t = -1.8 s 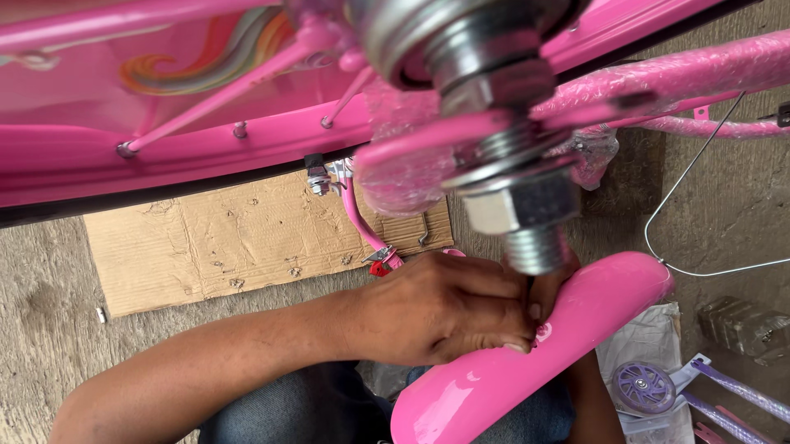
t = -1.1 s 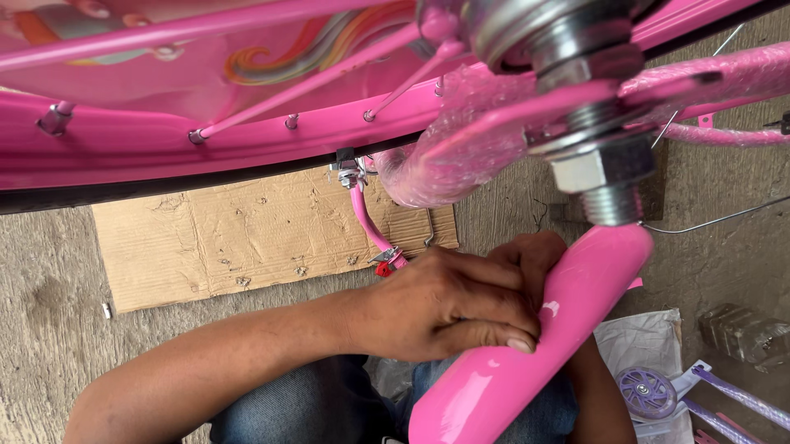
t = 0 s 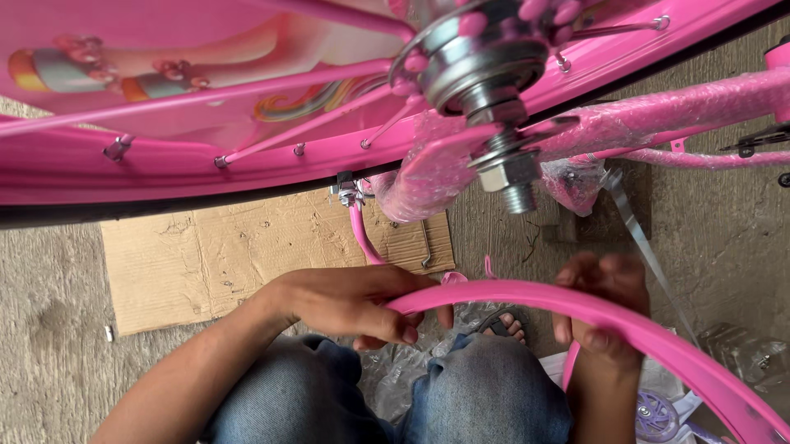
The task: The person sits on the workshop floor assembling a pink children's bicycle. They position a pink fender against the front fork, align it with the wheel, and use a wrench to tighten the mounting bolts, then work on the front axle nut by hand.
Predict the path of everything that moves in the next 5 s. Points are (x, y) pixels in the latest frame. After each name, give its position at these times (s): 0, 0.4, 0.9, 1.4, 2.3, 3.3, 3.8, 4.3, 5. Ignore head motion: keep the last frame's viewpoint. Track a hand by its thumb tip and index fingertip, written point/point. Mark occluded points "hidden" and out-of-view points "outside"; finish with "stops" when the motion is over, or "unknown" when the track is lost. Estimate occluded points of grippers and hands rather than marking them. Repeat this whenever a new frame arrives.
pink bicycle fender: (599, 313) (581, 311) (672, 79) (560, 115) (520, 131) (411, 158) (404, 158) (429, 153) (466, 143)
left hand: (404, 341)/(442, 334) (419, 252)/(450, 335) (383, 241)/(359, 221) (348, 188)/(332, 169) (312, 202)/(310, 186) (252, 215)/(257, 185) (218, 239)/(233, 199) (194, 229)/(230, 190) (253, 226)/(229, 205)
right hand: (596, 343)/(601, 265) (661, 375)/(703, 306) (685, 157)/(670, 111) (628, 44)/(617, 20) (490, 143)/(477, 116) (473, 152)/(469, 122) (465, 153)/(462, 130) (464, 149)/(456, 127) (704, 146)/(748, 111)

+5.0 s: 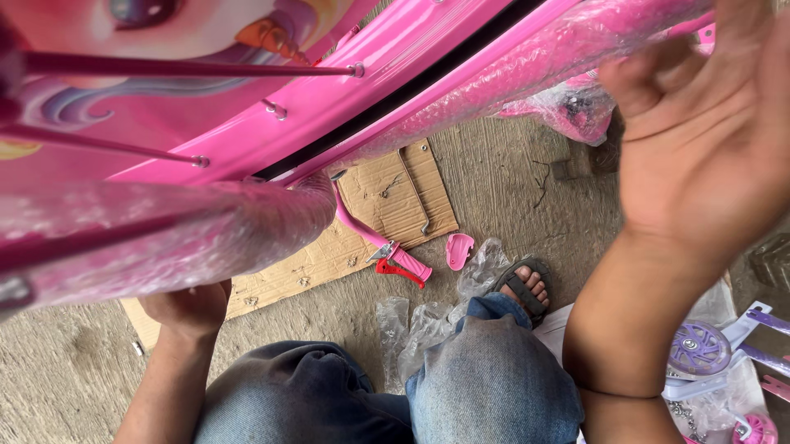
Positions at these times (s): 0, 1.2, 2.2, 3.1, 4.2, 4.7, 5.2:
pink bicycle fender: (426, 96) (431, 102) (373, 129) (339, 139) (325, 144) (315, 149) (302, 152)
left hand: (207, 244)/(164, 232) (208, 241)/(177, 202) (171, 237)/(134, 203) (172, 238)/(142, 205) (176, 230)/(153, 200) (175, 229)/(157, 200) (175, 231)/(159, 202)
right hand: (716, 47)/outside (664, 101)/(708, 62) (422, 150)/(418, 134) (340, 150)/(333, 150) (336, 154)/(333, 159) (337, 157)/(333, 165) (338, 154)/(335, 167)

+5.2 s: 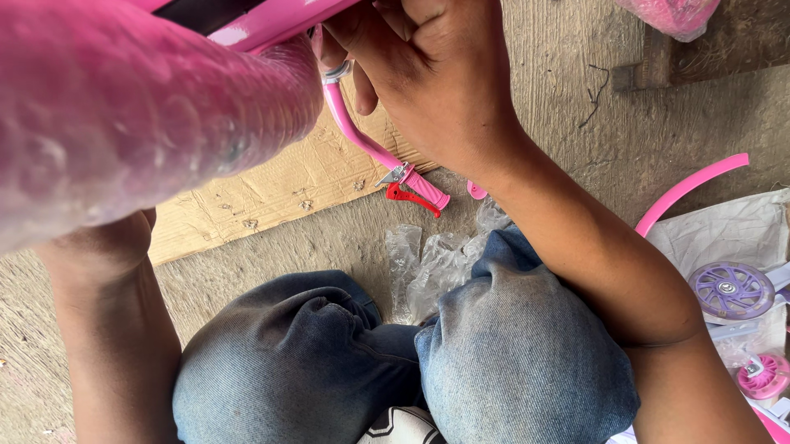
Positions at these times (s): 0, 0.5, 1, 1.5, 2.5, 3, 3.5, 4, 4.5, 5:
pink bicycle fender: (284, 20) (294, 16) outside outside outside outside outside outside outside outside
left hand: (108, 132)/(76, 86) (112, 131)/(83, 88) (141, 133)/(138, 104) (152, 106)/(137, 61) (185, 28)/outside (204, 33)/(205, 16) (201, 41)/(212, 30) (199, 44)/(200, 15) (199, 48)/(204, 20) (197, 49)/(191, 19)
right hand: (331, 9)/(327, 33) (334, 9)/(325, 20) (333, 12)/(317, 10) (329, 12)/outside outside/(350, 13) outside/(375, 12) outside/(384, 12) outside/(378, 9) outside outside

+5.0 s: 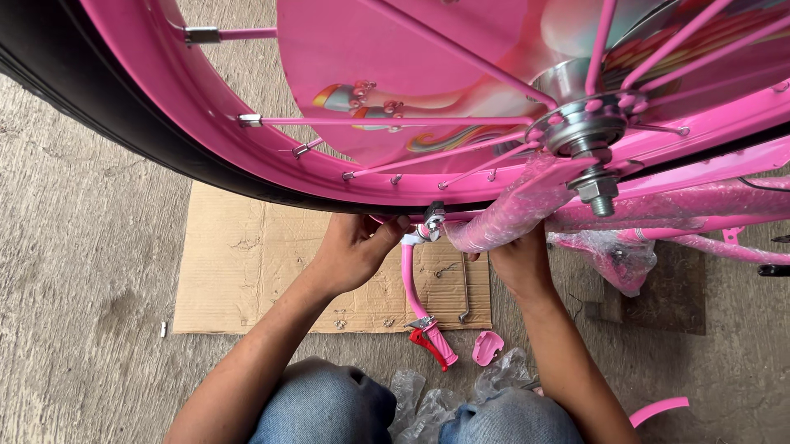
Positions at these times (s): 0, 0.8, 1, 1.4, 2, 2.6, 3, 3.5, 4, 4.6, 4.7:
pink bicycle fender: (630, 189) (627, 190) (584, 202) (594, 195) (577, 200) (589, 198) (588, 197) (588, 197) (585, 198) (597, 193) (595, 195)
metal offset ring wrench: (465, 285) (465, 285) (465, 285) (453, 299) (510, 269) (551, 301) (534, 267) (483, 263) (477, 263) (507, 270) (505, 262)
left hand: (402, 221)/(403, 210) (399, 221)/(403, 207) (401, 221)/(404, 207) (406, 219)/(404, 204) (406, 216)/(408, 198) (406, 216)/(409, 201) (405, 214)/(408, 201) (408, 214)/(407, 195) (413, 217)/(412, 198) stops
right hand: (475, 224)/(482, 223) (471, 239)/(469, 232) (465, 278)/(446, 261) (446, 301)/(437, 291) (514, 270)/(509, 265) (594, 316)/(563, 324) (527, 276)/(508, 281) (491, 231)/(474, 261) (481, 228)/(465, 263) (504, 268)/(484, 270) (501, 254)/(479, 268)

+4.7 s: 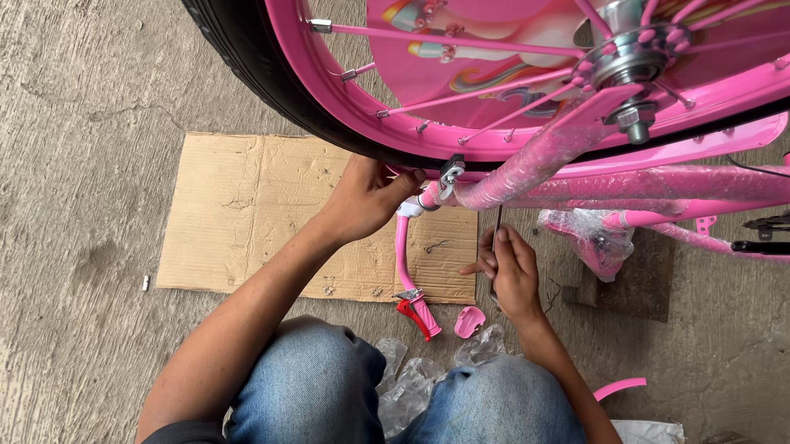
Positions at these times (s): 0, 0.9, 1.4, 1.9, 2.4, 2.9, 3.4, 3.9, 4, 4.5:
pink bicycle fender: (592, 168) (598, 167) (601, 168) (602, 169) (607, 168) (616, 166) (615, 168) (634, 161) (598, 166) (615, 161)
metal offset ring wrench: (497, 234) (519, 268) (479, 242) (483, 245) (491, 262) (479, 242) (474, 242) (477, 240) (479, 238) (482, 237)
right hand: (497, 222)/(475, 235) (514, 207)/(502, 224) (489, 195)/(478, 219) (491, 201)/(473, 219) (511, 199)/(499, 205) (484, 181)/(484, 196) (478, 180)/(475, 181) (478, 172)/(483, 183) (474, 175)/(484, 186) (478, 169)/(486, 163)

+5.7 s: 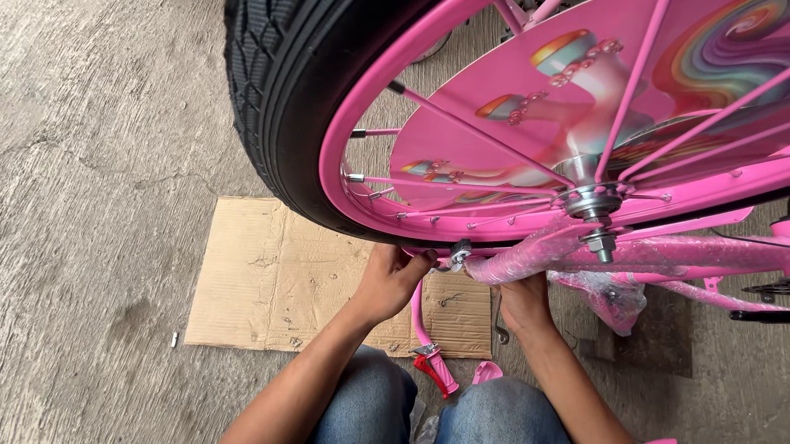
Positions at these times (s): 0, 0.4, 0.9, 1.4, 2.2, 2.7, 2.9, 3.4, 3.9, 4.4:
pink bicycle fender: (630, 236) (633, 235) (527, 249) (518, 253) (519, 253) (507, 260) (498, 263) (602, 244) (624, 243) (628, 239)
metal offset ring wrench: (499, 308) (493, 313) (497, 308) (497, 312) (500, 314) (501, 321) (503, 336) (490, 325) (488, 333) (502, 340)
right hand: (484, 247)/(497, 244) (468, 252)/(489, 236) (483, 254)/(499, 242) (478, 259)/(479, 239) (483, 255)/(492, 247) (500, 265)/(490, 268) (500, 277)/(489, 292) (484, 266)/(474, 287) (471, 286)/(460, 283) (487, 319)/(474, 309)

